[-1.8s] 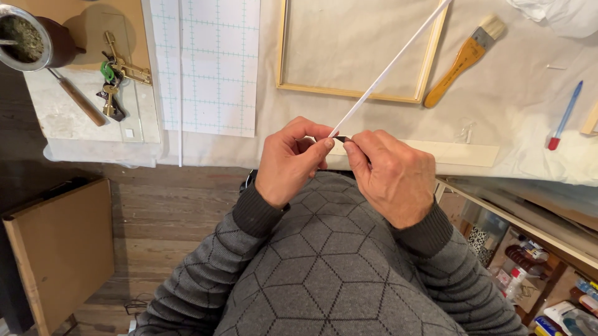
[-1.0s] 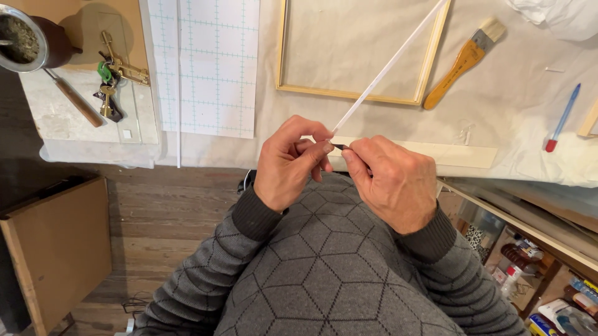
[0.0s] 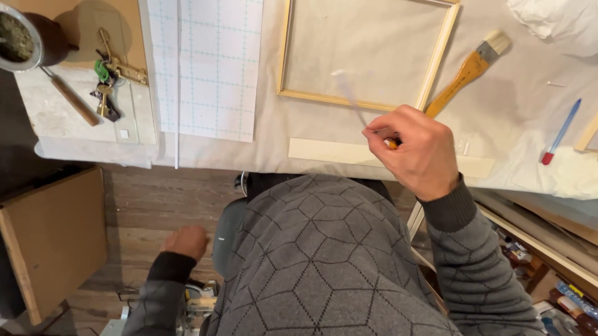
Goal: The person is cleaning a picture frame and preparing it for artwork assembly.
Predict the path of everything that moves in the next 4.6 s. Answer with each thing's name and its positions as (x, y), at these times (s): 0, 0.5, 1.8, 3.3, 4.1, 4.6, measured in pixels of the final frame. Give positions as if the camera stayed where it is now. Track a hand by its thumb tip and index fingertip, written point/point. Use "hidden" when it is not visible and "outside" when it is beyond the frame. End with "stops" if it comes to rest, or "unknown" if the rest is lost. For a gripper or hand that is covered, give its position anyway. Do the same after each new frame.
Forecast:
thin white spacer strip: (356, 107) (339, 161) (384, 98) (355, 97) (365, 97) (358, 102)
yellow and black utility knife: (392, 143) (421, 160) (516, 128) stops
left hand: (204, 233)/(202, 230) (306, 166)/(312, 152) (323, 97)/(326, 95) (289, 97)/(287, 87) (323, 98)/(325, 90) (413, 113)/(419, 105)
right hand: (369, 131)/(374, 129) (364, 168)/(370, 161) (443, 103)/(452, 94) (419, 103)/(420, 97) (429, 107)/(428, 101) (432, 114)/(431, 104)

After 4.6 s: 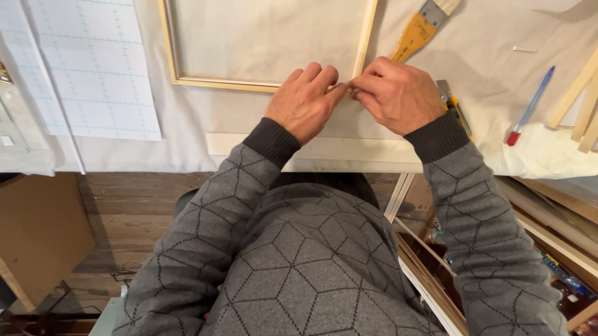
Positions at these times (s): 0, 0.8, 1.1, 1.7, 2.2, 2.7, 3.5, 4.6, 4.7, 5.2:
wooden picture frame with glass: (268, 31) (268, 31) (268, 31) (268, 31) (268, 31) (268, 31) (268, 31) (274, 5) outside outside
left hand: (332, 96)/(339, 86) (333, 101)/(336, 96) (336, 101)/(343, 95) (336, 104)/(341, 93) (237, 101)/(232, 78) (228, 88)/(221, 87) (212, 86)/(216, 85) outside outside outside
right hand: (357, 95)/(354, 83) (357, 101)/(357, 86) (355, 100)/(355, 84) (355, 102)/(354, 87) (346, 109)/(345, 84) (339, 104)/(342, 99) (334, 99)/(338, 99) (286, 100)/(287, 99) (295, 83)/(300, 83) (307, 15)/outside

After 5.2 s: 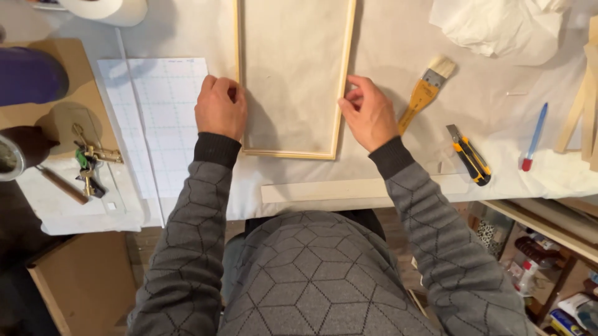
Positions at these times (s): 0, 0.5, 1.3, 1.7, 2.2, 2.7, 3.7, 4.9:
wooden picture frame with glass: (292, 73) (303, 85) (276, 129) (232, 176) (200, 201) (199, 213) (195, 215) (176, 246)
flat brush with yellow handle: (422, 96) (433, 108) (426, 145) (309, 171) (283, 223) (293, 225) (240, 229) (245, 233)
left hand: (239, 90)/(235, 93) outside (240, 43)/(239, 33) (208, 93)/(211, 82) (205, 132)/(204, 119) (202, 143)/(206, 131) (206, 158)/(211, 144) (191, 186)/(186, 179)
right hand: (340, 101)/(349, 80) (403, 143)/(428, 139) (402, 200)/(419, 168) (283, 235)/(280, 233) (266, 237)/(267, 234) (263, 276)/(262, 255) (228, 259)/(232, 241) (273, 229)/(272, 227)

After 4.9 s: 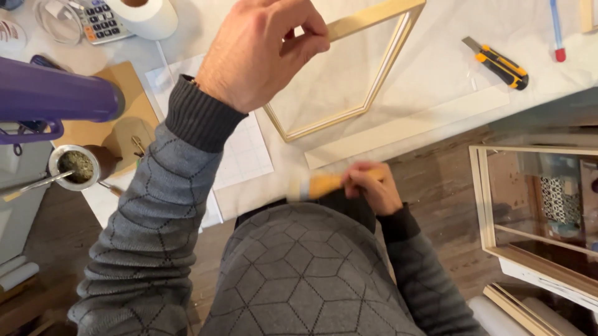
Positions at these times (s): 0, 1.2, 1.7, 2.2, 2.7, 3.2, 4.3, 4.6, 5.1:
flat brush with yellow handle: (327, 184) hidden hidden (421, 110) (400, 121) (377, 133) (328, 152) (296, 170) (300, 143)
right hand: (356, 164)/(354, 165) (327, 194)/(319, 190) (336, 183)/(327, 178) (367, 173)/(364, 178) (363, 172)/(354, 164) (388, 157)/(382, 148) (332, 189)/(322, 176) (311, 211)/(299, 201) (308, 200)/(306, 191)

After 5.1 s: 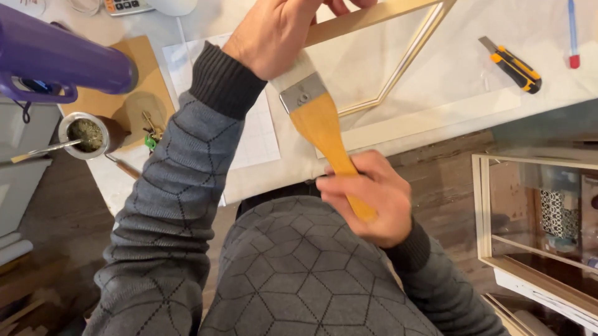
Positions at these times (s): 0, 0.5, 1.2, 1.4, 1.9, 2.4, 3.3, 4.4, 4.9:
wooden picture frame with glass: (355, 65) (349, 64) (346, 65) (344, 68) (341, 60) (335, 52) (327, 40) (310, 45) (310, 45)
flat brush with yellow handle: (322, 131) (358, 141) (383, 138) (406, 120) (353, 115) (306, 170) (479, 149) (455, 2) outside
left hand: outside/(358, 6) outside outside/(356, 2) outside/(349, 2) outside/(342, 3) unknown
right hand: (325, 189)/(325, 179) (361, 161)/(363, 154) (389, 157)/(393, 150) (390, 161)/(397, 153) (355, 167)/(361, 160) (322, 199)/(323, 189) (467, 164)/(470, 160) (467, 10)/(473, 1) (466, 10)/(472, 11)

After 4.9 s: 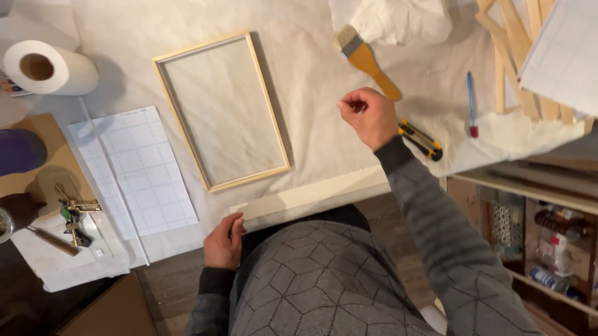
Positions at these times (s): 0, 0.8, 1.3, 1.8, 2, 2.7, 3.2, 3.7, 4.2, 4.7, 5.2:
left hand: (240, 221)/(240, 215) (248, 244)/(248, 248) (267, 247)/(269, 249) (293, 249)/(294, 252) (299, 250)/(301, 255) (265, 242)/(268, 238) (222, 249)/(219, 242) (217, 256)/(216, 254) (239, 252)/(241, 250) (291, 237)/(287, 234) (298, 233)/(297, 232)
right hand: (343, 110)/(347, 110) (406, 179)/(416, 183) (430, 195)/(440, 197) (461, 176)/(463, 179) (471, 100)/(473, 84) (534, 322)/(513, 304) (425, 190)/(419, 187) (449, 176)/(451, 174) (533, 156)/(507, 154) (573, 147)/(564, 153) (574, 125)/outside

